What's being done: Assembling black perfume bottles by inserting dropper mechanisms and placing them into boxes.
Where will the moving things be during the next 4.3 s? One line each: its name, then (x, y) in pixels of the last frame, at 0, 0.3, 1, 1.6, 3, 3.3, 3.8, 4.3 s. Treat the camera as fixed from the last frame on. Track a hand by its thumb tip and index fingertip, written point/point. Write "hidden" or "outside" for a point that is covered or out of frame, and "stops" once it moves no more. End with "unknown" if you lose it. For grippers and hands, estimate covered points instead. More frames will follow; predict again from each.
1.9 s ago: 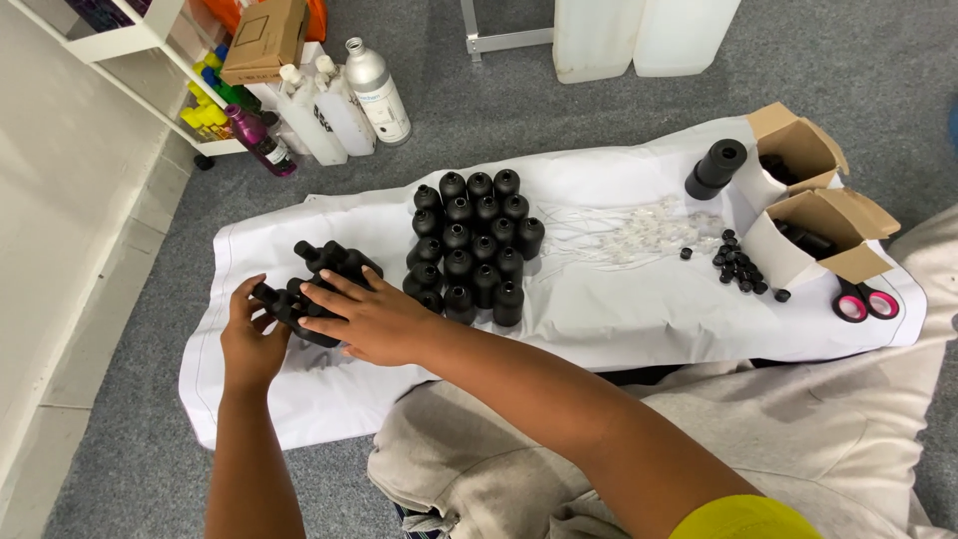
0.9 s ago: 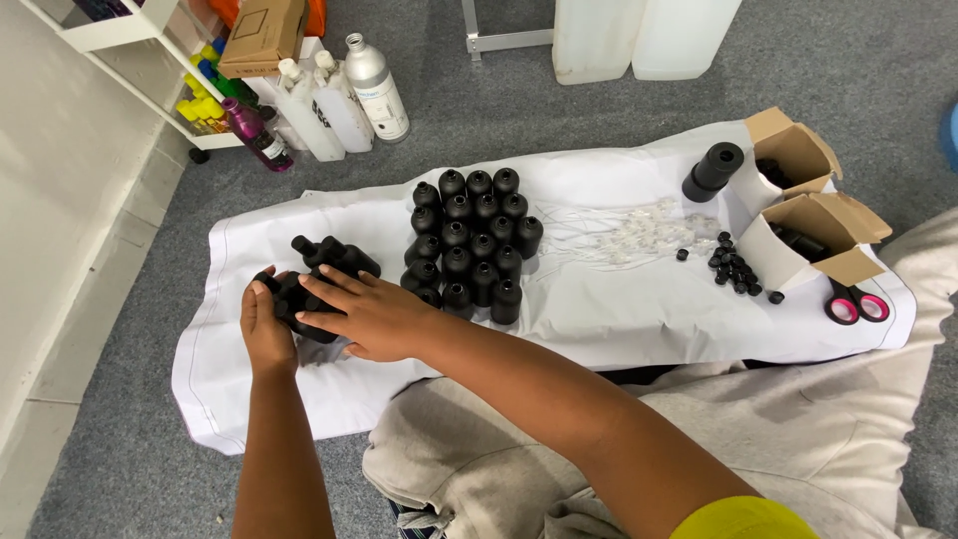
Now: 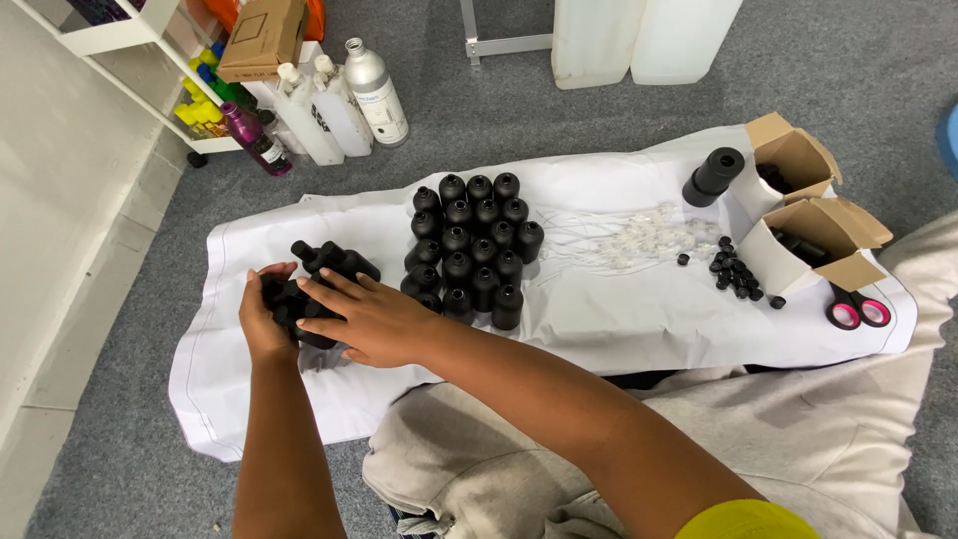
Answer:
open black bottle: (528, 241) (528, 241) (528, 241) (528, 241) (541, 231) (552, 224) (657, 244) (652, 269)
left hand: (248, 276)/(278, 266) (247, 273)/(275, 267) (233, 280)/(256, 259) (215, 276)/(227, 255) (534, 259)/(528, 197) (539, 257)/(528, 199) (624, 268)/(617, 205) (651, 287)/(642, 247)
right hand: (351, 347)/(302, 319) (351, 348)/(303, 324) (340, 353)/(299, 319) (342, 336)/(310, 298) (542, 251)/(540, 220) (553, 232)/(566, 201) (655, 251)/(661, 218) (665, 255)/(666, 238)

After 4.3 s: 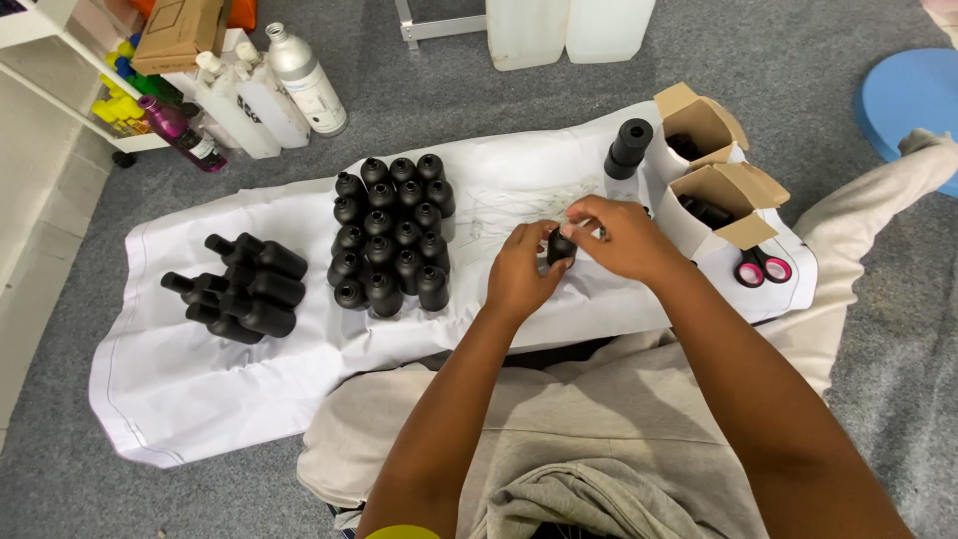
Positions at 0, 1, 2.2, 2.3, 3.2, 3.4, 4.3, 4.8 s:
white dropper pump with clear tube: hidden hidden hidden hidden (508, 130) (518, 137) (575, 173) (564, 172)
left hand: (564, 265)/(555, 226) (561, 272)/(542, 226) (556, 269)/(543, 237) (547, 262)/(539, 231) (509, 228)/(509, 206) (504, 177)/(506, 158) (572, 184)/(580, 178) (559, 183)/(567, 176)
right hand: (571, 233)/(573, 217) (580, 178)/(574, 176) (532, 175)/(538, 184) (541, 168)/(544, 177) (565, 110)/(561, 114) (570, 118)/(568, 125) (571, 147)/(574, 132) (564, 149)/(555, 144)

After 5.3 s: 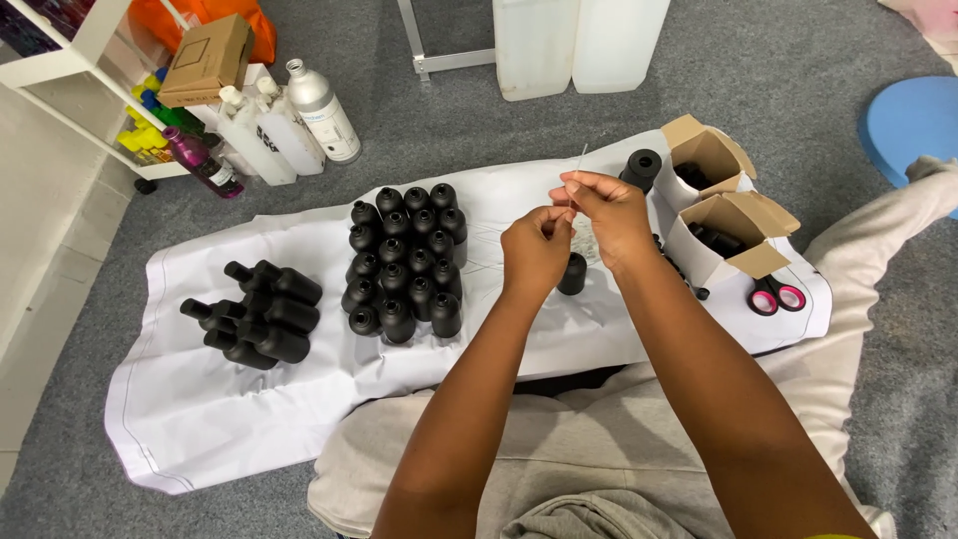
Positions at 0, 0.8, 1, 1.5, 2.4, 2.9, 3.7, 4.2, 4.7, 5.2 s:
white dropper pump with clear tube: (575, 187) (587, 198) (582, 200) (591, 200) (581, 209) (530, 225) (545, 204) (524, 189) (521, 188) (509, 181)
left hand: (565, 221)/(570, 216) (565, 238)/(574, 230) (555, 233)/(563, 229) (562, 225)/(572, 218) (549, 230)/(557, 222) (518, 233)/(523, 223) (538, 219)/(539, 201) (533, 193)/(532, 186) (527, 187)/(521, 185) (514, 179)/(511, 182)
right hand: (566, 187)/(563, 175) (603, 156)/(599, 147) (603, 160)/(600, 149) (612, 174)/(608, 168) (627, 169)/(623, 165) (695, 149)/(682, 148) (569, 216)/(568, 217) (570, 215)/(565, 216) (570, 227)/(567, 227) (563, 240)/(550, 239)

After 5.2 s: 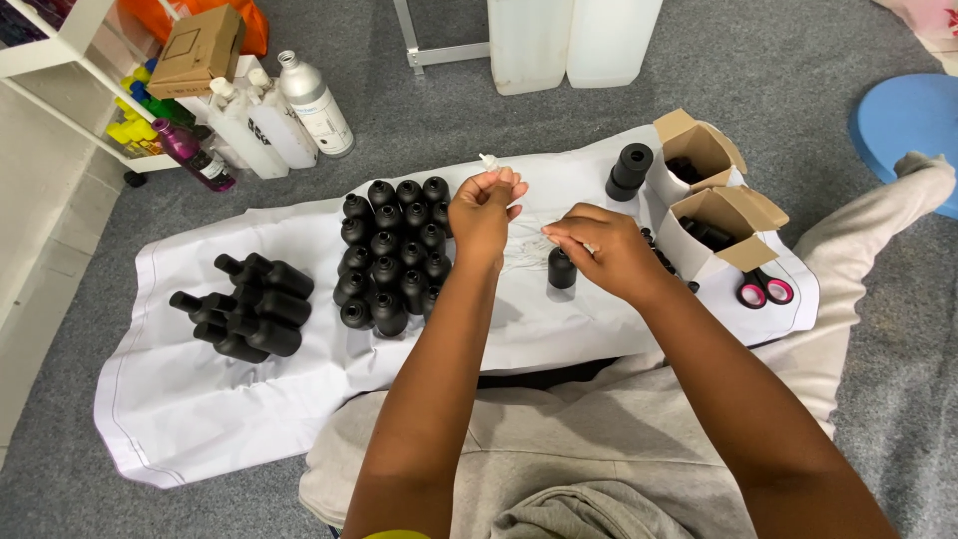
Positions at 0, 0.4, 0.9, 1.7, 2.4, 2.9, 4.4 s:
white dropper pump with clear tube: (501, 175) (500, 172) (486, 175) (488, 182) (437, 169) (555, 181) (583, 207)
left hand: (507, 173)/(504, 176) (504, 170)/(498, 174) (490, 181)/(489, 179) (491, 177)/(485, 180) (433, 160)/(435, 166) (552, 197)/(546, 187) (552, 234)/(554, 222)
right hand: (556, 234)/(543, 233) (544, 246)/(538, 252) (582, 212)/(573, 216) (580, 226)/(569, 224) (575, 244)/(566, 242) (555, 201)/(562, 156) (602, 176)/(600, 183)

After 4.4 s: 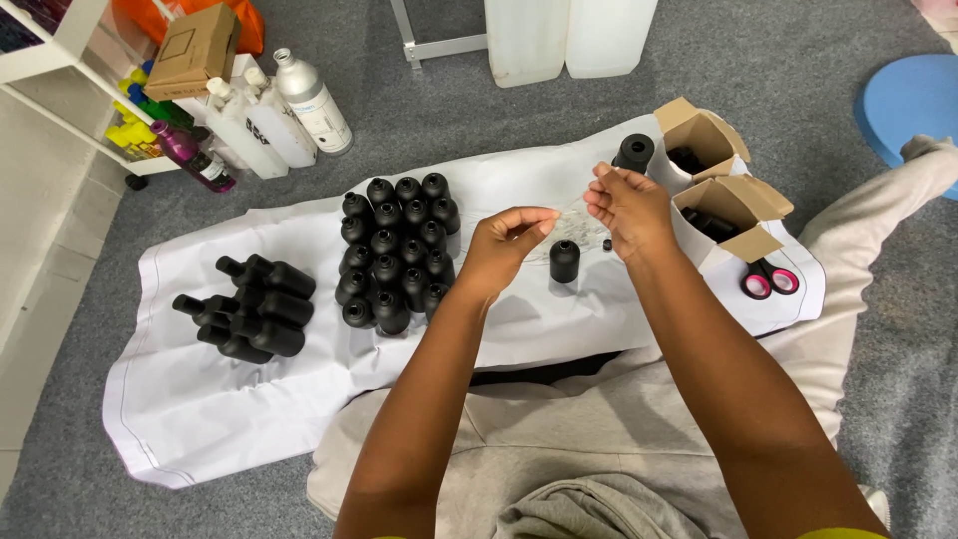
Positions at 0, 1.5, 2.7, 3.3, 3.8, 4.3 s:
open black bottle: (564, 260) (564, 260) (541, 251) stops
white dropper pump with clear tube: (584, 199) (644, 148) (585, 173) (581, 200) (573, 203) (567, 199)
left hand: (553, 227)/(554, 215) (574, 288)/(543, 234) (558, 264)/(533, 238) stops
right hand: (602, 167)/(600, 174) (645, 141)/(648, 131) (593, 172)/(591, 154) (579, 201)/(574, 186) (571, 208)/(562, 192) (569, 199)/(555, 182)

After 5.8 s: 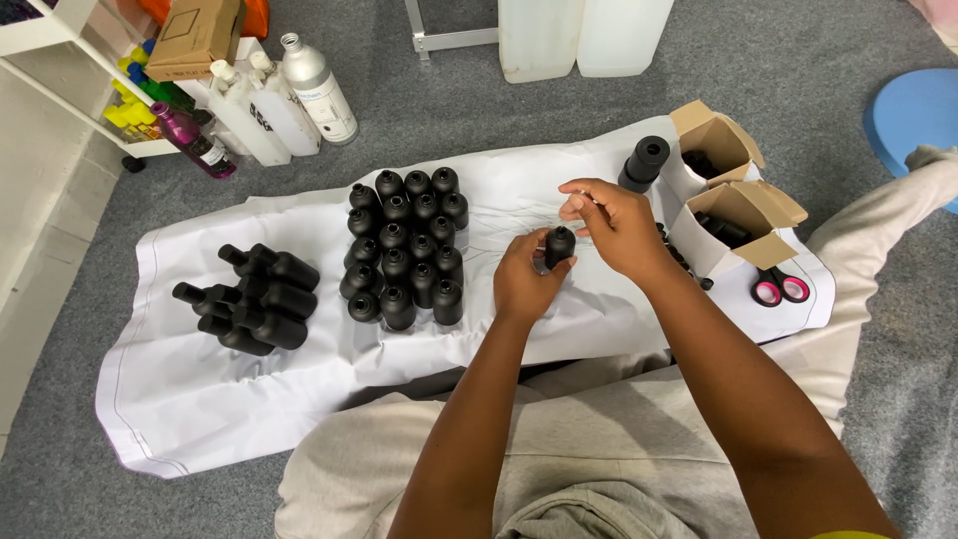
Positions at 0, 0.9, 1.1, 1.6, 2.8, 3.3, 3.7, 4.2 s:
right hand: (579, 198)/(563, 191) (577, 204)/(560, 197) (577, 203)/(560, 195) (575, 201)/(560, 193) (576, 208)/(563, 201) (571, 212)/(571, 203) stops

